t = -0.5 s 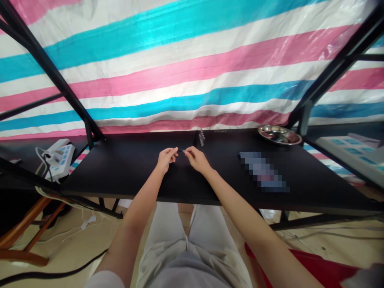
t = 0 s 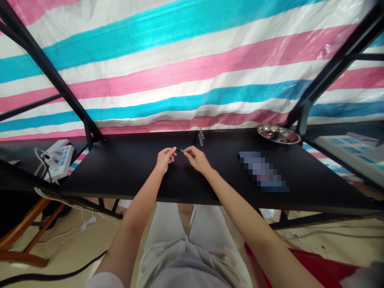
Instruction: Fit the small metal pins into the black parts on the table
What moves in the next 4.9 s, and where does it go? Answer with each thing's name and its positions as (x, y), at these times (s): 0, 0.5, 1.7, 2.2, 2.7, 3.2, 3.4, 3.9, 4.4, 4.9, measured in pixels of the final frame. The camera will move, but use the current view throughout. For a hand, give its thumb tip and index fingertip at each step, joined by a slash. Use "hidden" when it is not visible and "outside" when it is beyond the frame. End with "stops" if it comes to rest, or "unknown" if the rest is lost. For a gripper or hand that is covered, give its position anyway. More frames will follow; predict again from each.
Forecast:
slim black part: (175, 150) (174, 149) (167, 146) (191, 146) (194, 146) (193, 146) (193, 146) (193, 145) (174, 152) (176, 150)
small silvery tube pin: (182, 151) (182, 151) (191, 148) (204, 146) (204, 146) (205, 148) (206, 148) (205, 148) (203, 147) (187, 150)
left hand: (176, 147)/(175, 153) (175, 147)/(173, 152) (172, 146)/(170, 147) (196, 146)/(194, 146) (197, 148)/(194, 147) (194, 150)/(194, 142) (195, 150)/(197, 141) (192, 148)/(192, 147) (174, 151)/(172, 150) (175, 152)/(174, 151)
right hand: (185, 154)/(185, 153) (185, 154)/(185, 150) (192, 153)/(191, 152) (204, 147)/(204, 148) (203, 147)/(204, 147) (205, 150)/(207, 148) (205, 150)/(207, 148) (205, 149)/(205, 148) (203, 148)/(203, 148) (190, 154)/(190, 156)

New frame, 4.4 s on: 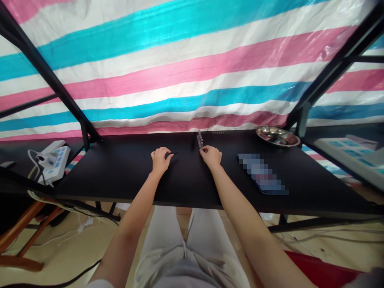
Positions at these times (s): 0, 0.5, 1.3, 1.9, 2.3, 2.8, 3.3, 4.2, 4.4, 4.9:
slim black part: (172, 154) (173, 153) (175, 155) (177, 156) (175, 158) (174, 159) (173, 157) (145, 145) (140, 146) (138, 146)
small silvery tube pin: (202, 149) (185, 152) (185, 153) (185, 155) (184, 156) (183, 158) (179, 156) (145, 140) (140, 143) (138, 143)
left hand: (171, 153)/(170, 152) (173, 154)/(171, 153) (177, 158)/(179, 148) (180, 159)/(181, 153) (179, 158)/(179, 155) (179, 160)/(179, 157) (179, 158)/(178, 155) (150, 146)/(148, 146) (142, 148)/(141, 147) (142, 150)/(140, 149)
right hand: (202, 150)/(201, 150) (188, 156)/(188, 158) (188, 158)/(189, 159) (188, 157)/(188, 158) (186, 158)/(187, 161) (185, 159)/(187, 162) (182, 159)/(182, 159) (182, 160)/(178, 154) stops

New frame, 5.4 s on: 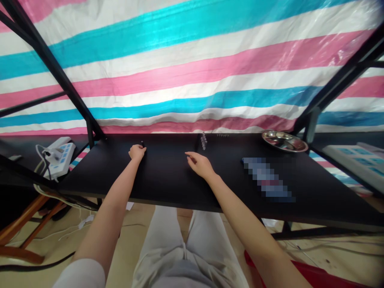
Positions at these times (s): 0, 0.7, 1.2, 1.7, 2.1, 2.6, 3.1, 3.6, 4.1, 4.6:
small silvery tube pin: hidden hidden (205, 148) (205, 147) (205, 147) (204, 148) (190, 152) (189, 152) (189, 153) (187, 155)
left hand: (146, 148)/(143, 148) (152, 150)/(149, 153) (193, 155)/(197, 142) (195, 149)/(196, 146) (183, 152)/(182, 150) (179, 154)/(178, 152) (180, 153)/(180, 152) (182, 154)/(183, 148) (184, 156)/(186, 151) (185, 157)/(185, 154)
right hand: (189, 158)/(185, 154) (206, 155)/(208, 152) (201, 152)/(207, 149) (203, 150)/(206, 149) (203, 149)/(205, 149) (203, 149)/(204, 150) (193, 155)/(193, 155) (192, 156)/(193, 157) (191, 156)/(191, 157) (189, 156)/(189, 156)

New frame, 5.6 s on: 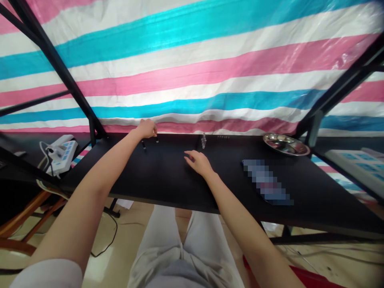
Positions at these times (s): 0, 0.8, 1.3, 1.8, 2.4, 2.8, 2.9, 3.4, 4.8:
slim black part: (156, 135) (146, 144) stops
small silvery tube pin: (157, 141) (147, 148) stops
slim black part: hidden hidden hidden hidden hidden hidden hidden (192, 145) (176, 150)
small silvery tube pin: hidden hidden hidden hidden (203, 146) (203, 146) (203, 146) (203, 144) (185, 149)
left hand: (156, 136)/(156, 135) (145, 142)/(147, 142) (146, 142)/(146, 142) (146, 142)/(146, 142) (162, 136)/(165, 135) (194, 152)/(198, 140) (195, 152)/(198, 140) (193, 147)/(193, 146) (174, 150)/(172, 149)
right hand: (186, 157)/(184, 153) (186, 157)/(184, 154) (187, 157)/(184, 154) (186, 157)/(184, 154) (200, 151)/(198, 151) (202, 154)/(202, 150) (201, 154)/(201, 150) (201, 153)/(201, 147) (192, 150)/(191, 150)

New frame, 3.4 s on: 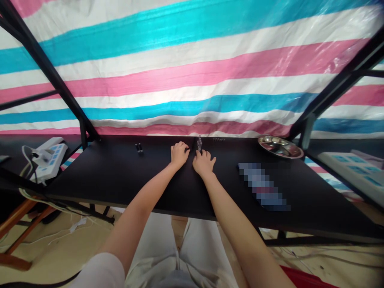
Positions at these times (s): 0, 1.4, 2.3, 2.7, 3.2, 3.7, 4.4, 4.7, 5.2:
slim black part: (188, 149) (171, 155) (172, 157) (165, 142) (144, 146) stops
small silvery tube pin: (199, 148) (181, 154) (180, 157) (167, 147) (145, 150) stops
left hand: (189, 151)/(189, 149) (169, 155)/(167, 153) (176, 159)/(175, 157) (163, 143)/(164, 143) (143, 144)/(143, 144) (142, 145)/(143, 145) (142, 145)/(143, 145) (145, 143)/(145, 141) (177, 151)/(184, 140)
right hand: (197, 157)/(197, 151) (187, 155)/(187, 155) (186, 155)/(186, 156) (186, 157)/(184, 154) (185, 159)/(183, 155) (185, 159)/(183, 155) (185, 159)/(183, 156) (186, 159)/(183, 155) (195, 158)/(193, 156)

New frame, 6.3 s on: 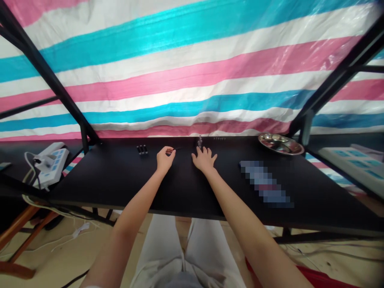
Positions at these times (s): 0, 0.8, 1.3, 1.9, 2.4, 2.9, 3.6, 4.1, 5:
slim black part: (173, 150) (170, 154) (175, 154) (177, 154) (177, 157) (173, 153) (151, 148) stops
small silvery tube pin: (199, 145) (192, 145) (187, 152) (187, 153) (184, 155) (181, 154) (152, 152) stops
left hand: (175, 151)/(174, 151) (169, 155)/(168, 155) (174, 156)/(172, 156) (176, 157)/(174, 156) (178, 159)/(176, 158) (178, 154)/(177, 153) (150, 147)/(150, 146) stops
right hand: (193, 154)/(197, 148) (189, 154)/(188, 150) (194, 149)/(194, 149) (192, 150)/(191, 150) (187, 152)/(187, 153) (186, 154)/(186, 154) (185, 158)/(184, 157) stops

